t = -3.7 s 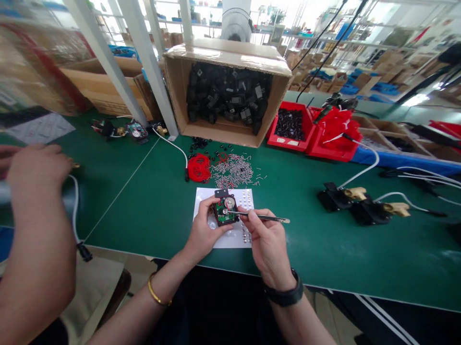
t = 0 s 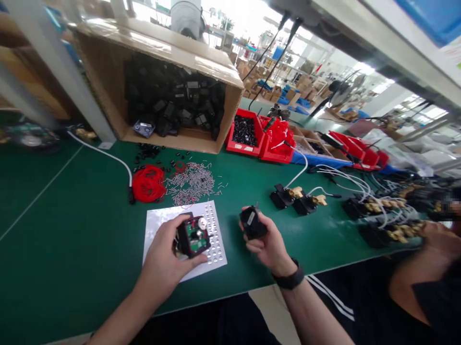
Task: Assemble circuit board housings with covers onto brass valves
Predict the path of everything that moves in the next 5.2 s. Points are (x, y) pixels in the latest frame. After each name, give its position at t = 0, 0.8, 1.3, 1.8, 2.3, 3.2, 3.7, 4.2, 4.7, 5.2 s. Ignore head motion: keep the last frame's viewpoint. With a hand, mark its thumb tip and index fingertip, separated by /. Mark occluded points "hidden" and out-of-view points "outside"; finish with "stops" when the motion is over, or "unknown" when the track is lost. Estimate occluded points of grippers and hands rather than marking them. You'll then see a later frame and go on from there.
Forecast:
black metal tweezers: hidden hidden (208, 239) (235, 242) (229, 211) (223, 180) (227, 180) (224, 191) (216, 213) (244, 221)
brass valve with circuit board housing and cable: (193, 235) (192, 238) (187, 233) (211, 225) (197, 243) (197, 243) (196, 245) (196, 243) (196, 249) (195, 239)
black plastic cover: (252, 222) (201, 237) (190, 237) (212, 238) (200, 249) (200, 249) (199, 251) (200, 250) (200, 256) (199, 248)
left hand: (205, 249)/(190, 217) (201, 253)/(201, 221) (189, 257)/(180, 221) unknown
right hand: (252, 214)/(240, 213) (197, 247)/(204, 218) (183, 257)/(188, 236) (222, 246)/(215, 224) (229, 217)/(222, 214) (226, 187)/(226, 188) (226, 187)/(225, 185) (221, 198)/(218, 198) (206, 222)/(207, 222) (230, 226)/(231, 228)

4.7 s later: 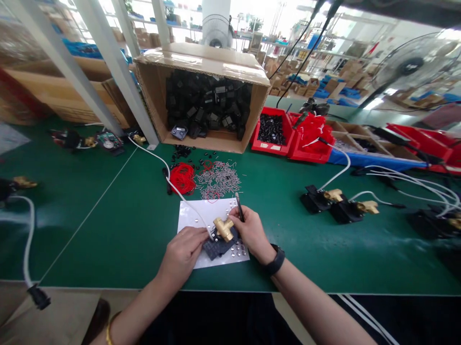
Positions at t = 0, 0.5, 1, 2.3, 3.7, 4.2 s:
black metal tweezers: (240, 209) (268, 219) (279, 231) (243, 226) (243, 247) (243, 233)
brass valve with circuit board housing and cable: (220, 240) (219, 230) (221, 235) (214, 246) (211, 258) (210, 257)
black plastic cover: (224, 247) (223, 239) (225, 244) (218, 257) (213, 270) (213, 269)
left hand: (201, 242)/(212, 236) (209, 246)/(207, 219) (218, 258)/(210, 259) (196, 267)/(199, 265) (197, 271)/(179, 241) (206, 270)/(209, 238)
right hand: (230, 217)/(231, 217) (253, 222)/(254, 225) (249, 233)/(251, 234) (233, 232)/(230, 233) (232, 247)/(228, 248) (230, 243)/(231, 243)

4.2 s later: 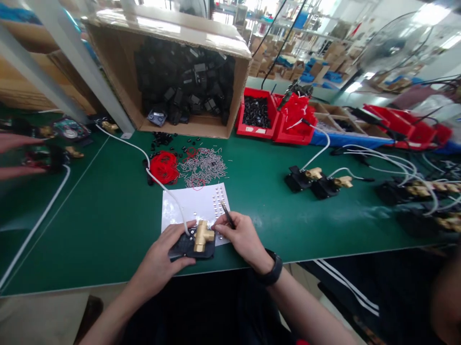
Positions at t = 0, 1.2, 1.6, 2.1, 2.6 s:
black metal tweezers: (228, 217) (238, 237) (221, 266) (229, 298) hidden
brass valve with circuit board housing and cable: (196, 242) (197, 243) (198, 245) (196, 249) (202, 252)
left hand: (192, 255)/(194, 224) (198, 253)/(195, 228) (198, 259)/(196, 230) (201, 265)/(195, 232) (160, 180)/(163, 173)
right hand: (216, 227)/(217, 227) (228, 241)/(226, 242) (228, 260)/(215, 261) (230, 272)/(218, 264) (207, 265)/(207, 230)

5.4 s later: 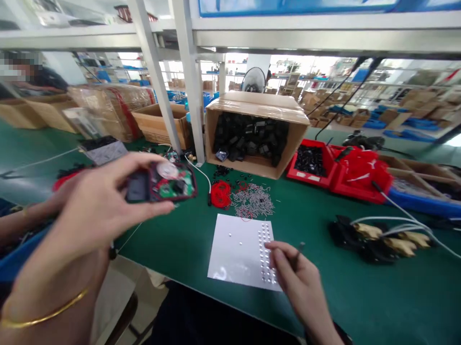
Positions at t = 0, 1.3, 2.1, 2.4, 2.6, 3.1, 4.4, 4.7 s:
black metal tweezers: (297, 257) (294, 239) (291, 238) (301, 242) (290, 253) (282, 253) (281, 244) (306, 195)
brass valve with circuit board housing and cable: (164, 182) (256, 250) (255, 248) (246, 239) (244, 240) (245, 240) (245, 233) (243, 226)
left hand: (186, 205)/(181, 179) (260, 259)/(264, 231) (259, 262)/(259, 230) (248, 259)/(241, 227) (247, 260)/(237, 227) (249, 259)/(239, 225) (249, 250)/(246, 232) (247, 247)/(246, 229)
right hand: (275, 250)/(268, 244) (274, 227)/(276, 233) (273, 230)/(276, 234) (284, 233)/(287, 235) (284, 245)/(283, 248) (271, 246)/(272, 249) (263, 240)/(264, 242) (275, 188)/(269, 184)

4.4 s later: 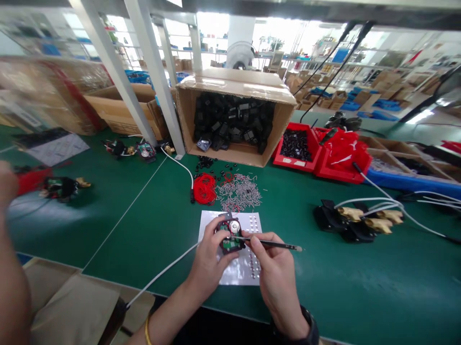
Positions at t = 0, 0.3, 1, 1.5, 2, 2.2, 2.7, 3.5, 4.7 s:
black metal tweezers: (270, 243) (298, 190) hidden hidden (269, 223) (261, 229) (265, 228) (255, 245) (285, 245)
brass valve with circuit board housing and cable: (230, 236) (231, 233) (228, 217) (231, 234) (248, 248) (245, 246) (246, 250) (233, 235) (251, 227)
black plastic cover: hidden hidden hidden (289, 237) (265, 243) (257, 243) (262, 246) (236, 239) (252, 236)
left hand: (235, 251)/(231, 233) (233, 249)/(231, 229) (194, 223)/(184, 199) (235, 247)/(221, 217) (251, 267)/(245, 227) (248, 262)/(244, 226) (249, 267)/(250, 233) (238, 256)/(229, 222) unknown
right hand: (251, 242)/(251, 242) (261, 183)/(254, 177) unknown

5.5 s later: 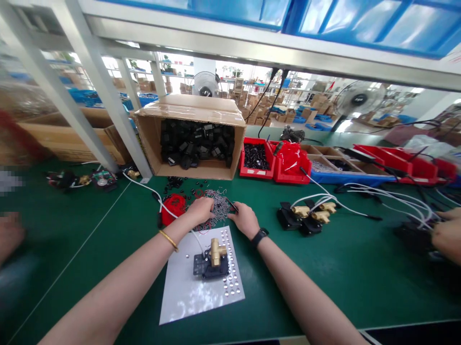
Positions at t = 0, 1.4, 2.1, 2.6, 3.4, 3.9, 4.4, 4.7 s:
black metal tweezers: (233, 207) (233, 239) (233, 206) (227, 207) (232, 214) (234, 211) (252, 246) (243, 273)
left hand: (216, 214)/(212, 211) (199, 251)/(205, 254) (195, 211)/(194, 210) (199, 207)/(201, 209) (196, 291)/(202, 289) (203, 298)/(208, 291) unknown
right hand: (231, 215)/(233, 213) (228, 248)/(224, 249) (233, 214)/(235, 213) (235, 213)/(234, 211) (235, 222)/(236, 223) (232, 220)/(234, 219) (241, 256)/(238, 254) (233, 277)/(232, 280)

